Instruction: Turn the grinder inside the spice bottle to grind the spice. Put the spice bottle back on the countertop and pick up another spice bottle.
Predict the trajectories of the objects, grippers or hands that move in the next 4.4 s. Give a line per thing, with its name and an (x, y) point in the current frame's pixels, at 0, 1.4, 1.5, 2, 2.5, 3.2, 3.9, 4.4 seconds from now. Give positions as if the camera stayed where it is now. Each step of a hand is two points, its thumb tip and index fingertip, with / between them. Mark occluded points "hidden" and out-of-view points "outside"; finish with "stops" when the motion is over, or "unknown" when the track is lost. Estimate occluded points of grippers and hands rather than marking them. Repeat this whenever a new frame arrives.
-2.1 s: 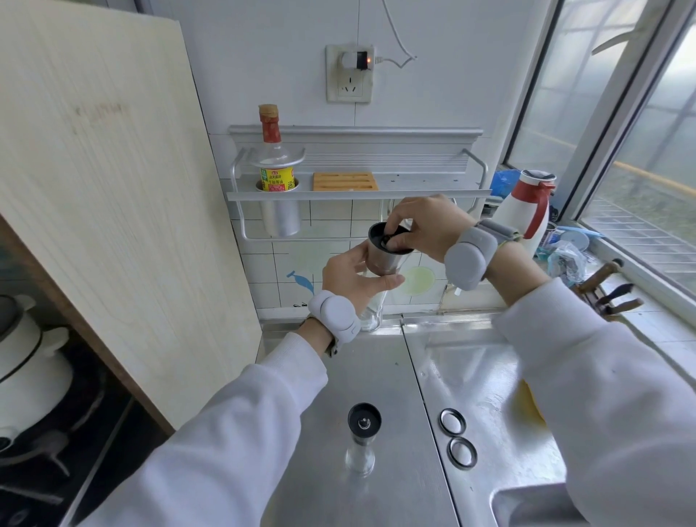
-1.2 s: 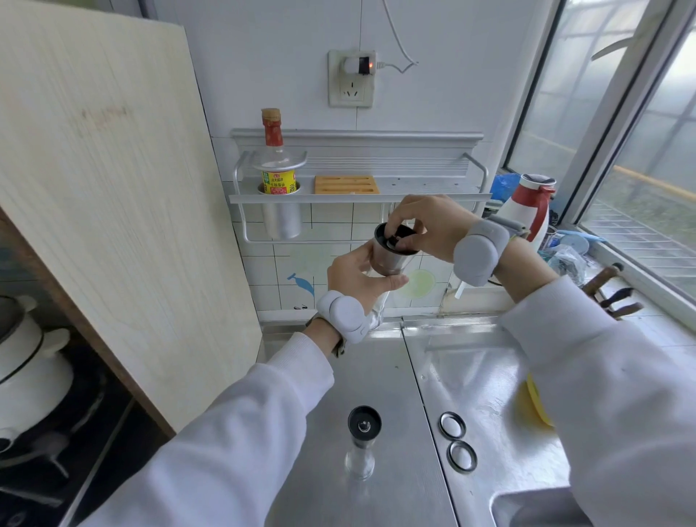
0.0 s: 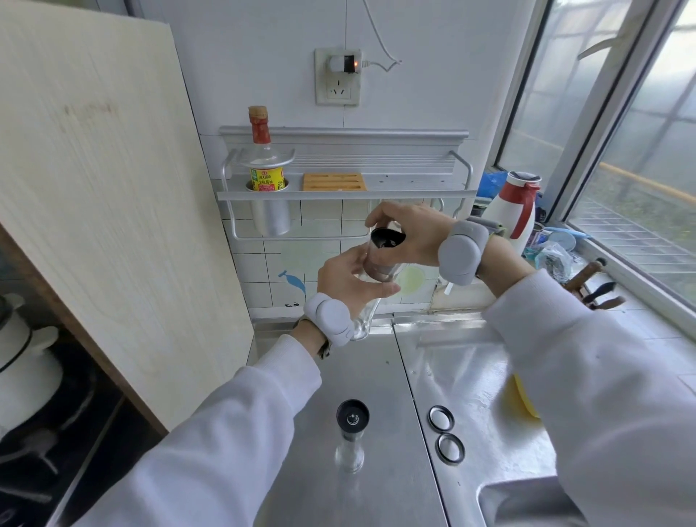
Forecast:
glass spice grinder with steel and black top: (375, 278) (380, 285) (382, 284) (399, 293) (415, 334) (420, 420) (414, 433) (411, 433)
left hand: (399, 288)/(386, 260) (400, 290)/(392, 270) (402, 291)/(393, 273) (417, 302)/(409, 283) (429, 346)/(418, 326) (426, 427)/(427, 425) (412, 445)/(409, 436) (360, 484)/(368, 482)
right hand: (368, 254)/(367, 228) (386, 268)/(364, 246) (380, 265)/(364, 244) (399, 279)/(391, 251) (418, 332)/(406, 302) (413, 417)/(408, 389) (405, 434)/(403, 395) (354, 442)/(345, 401)

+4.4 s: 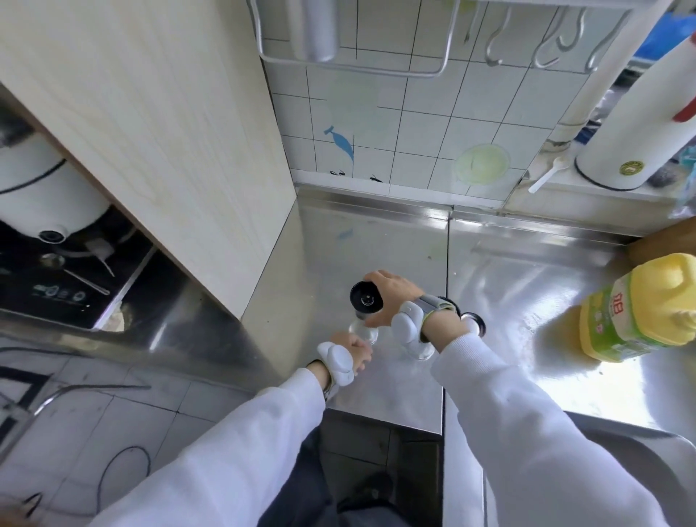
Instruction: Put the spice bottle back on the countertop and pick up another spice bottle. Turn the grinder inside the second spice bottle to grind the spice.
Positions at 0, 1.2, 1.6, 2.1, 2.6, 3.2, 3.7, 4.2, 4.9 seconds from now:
glass spice grinder with steel and black top: (365, 314) (386, 201) (399, 128) (392, 114) (399, 108) (414, 108) (422, 100) stops
left hand: (361, 358)/(369, 359) (408, 212)/(397, 203) (417, 137)/(407, 125) (409, 126)/(403, 104) (424, 113)/(413, 94) (437, 121)/(428, 97) (442, 111)/(433, 87) (444, 106)/(438, 75) (446, 114)/(439, 82)
right hand: (362, 321)/(364, 280) (378, 173)/(396, 140) (389, 87)/(413, 64) (397, 52)/(418, 60) (407, 40)/(424, 43) (439, 58)/(427, 51) (430, 33)/(448, 33) (439, 32)/(450, 27) (444, 44)/(447, 36)

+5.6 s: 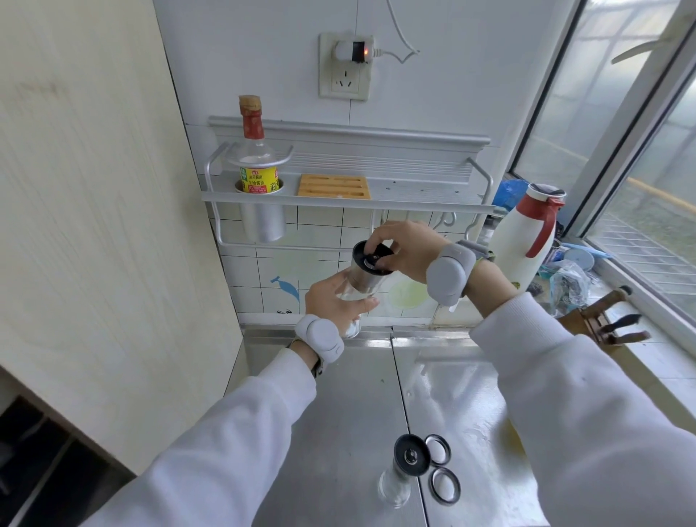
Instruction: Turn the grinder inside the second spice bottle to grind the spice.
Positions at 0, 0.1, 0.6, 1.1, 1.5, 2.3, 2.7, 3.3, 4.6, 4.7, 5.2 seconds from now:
left hand: (376, 298)/(366, 276) (376, 299)/(365, 278) (373, 305)/(362, 280) (371, 303)/(361, 282) (374, 305)/(363, 279) (381, 301)/(371, 279) (377, 306)/(368, 282) (373, 309)/(363, 283) (374, 310)/(362, 286) stops
right hand: (375, 260)/(367, 253) (368, 262)/(369, 254) (367, 267)/(375, 264) (363, 265)/(370, 258) (376, 271)/(365, 260) (383, 267)/(373, 257) (374, 271)/(370, 260) (373, 273)/(367, 263) (366, 274)/(366, 266) (359, 269)/(369, 264) (370, 270)/(357, 264)

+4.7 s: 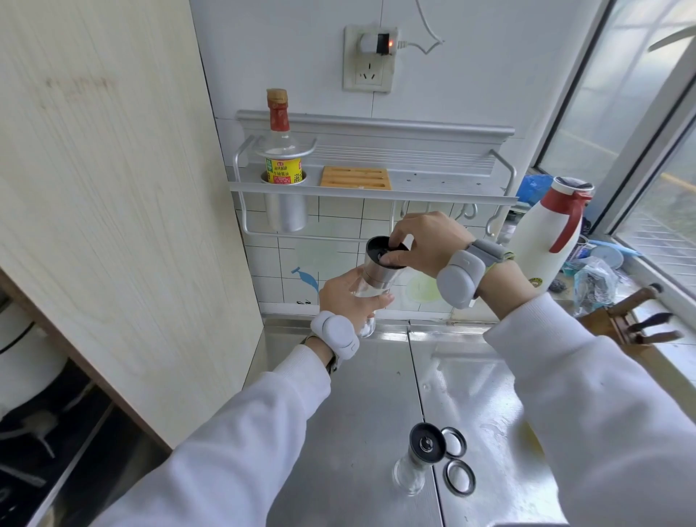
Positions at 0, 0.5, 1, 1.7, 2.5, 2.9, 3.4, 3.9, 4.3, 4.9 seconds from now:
left hand: (391, 296)/(381, 274) (389, 295)/(379, 277) (387, 287)/(375, 267) (391, 286)/(380, 269) (392, 290)/(382, 269) (394, 291)/(381, 270) (395, 296)/(383, 273) (393, 297)/(382, 278) (384, 300)/(371, 281) (380, 305)/(370, 288)
right hand: (381, 256)/(390, 252) (391, 257)/(378, 252) (382, 252)/(381, 245) (387, 252)/(383, 243) (393, 258)/(384, 250) (389, 258)/(386, 250) (398, 262)/(386, 253) (389, 260)/(385, 251) (381, 261)/(373, 253) (380, 264)/(372, 255)

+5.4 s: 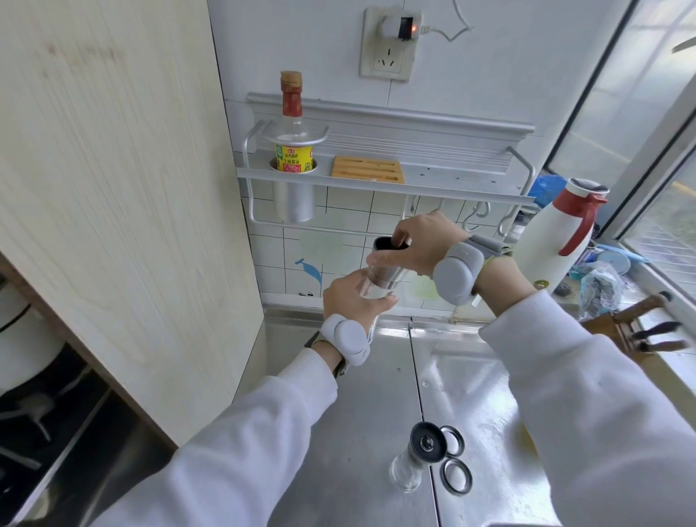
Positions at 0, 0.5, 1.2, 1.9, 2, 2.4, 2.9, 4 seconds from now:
glass spice grinder with steel and black top: (377, 285) (376, 287) (359, 283) (339, 278) (338, 277) (337, 291) (350, 331) (349, 451)
left hand: (394, 294)/(384, 280) (395, 298)/(387, 285) (377, 297)/(370, 274) (358, 293)/(352, 270) (353, 293)/(348, 270) (350, 309)/(347, 284) (367, 347)/(360, 322) (367, 483)/(350, 439)
right hand: (365, 250)/(400, 247) (371, 278)/(371, 231) (371, 273)/(351, 230) (359, 252)/(348, 237) (357, 254)/(347, 245) (349, 268)/(350, 259) (367, 305)/(360, 295) (341, 443)/(345, 393)

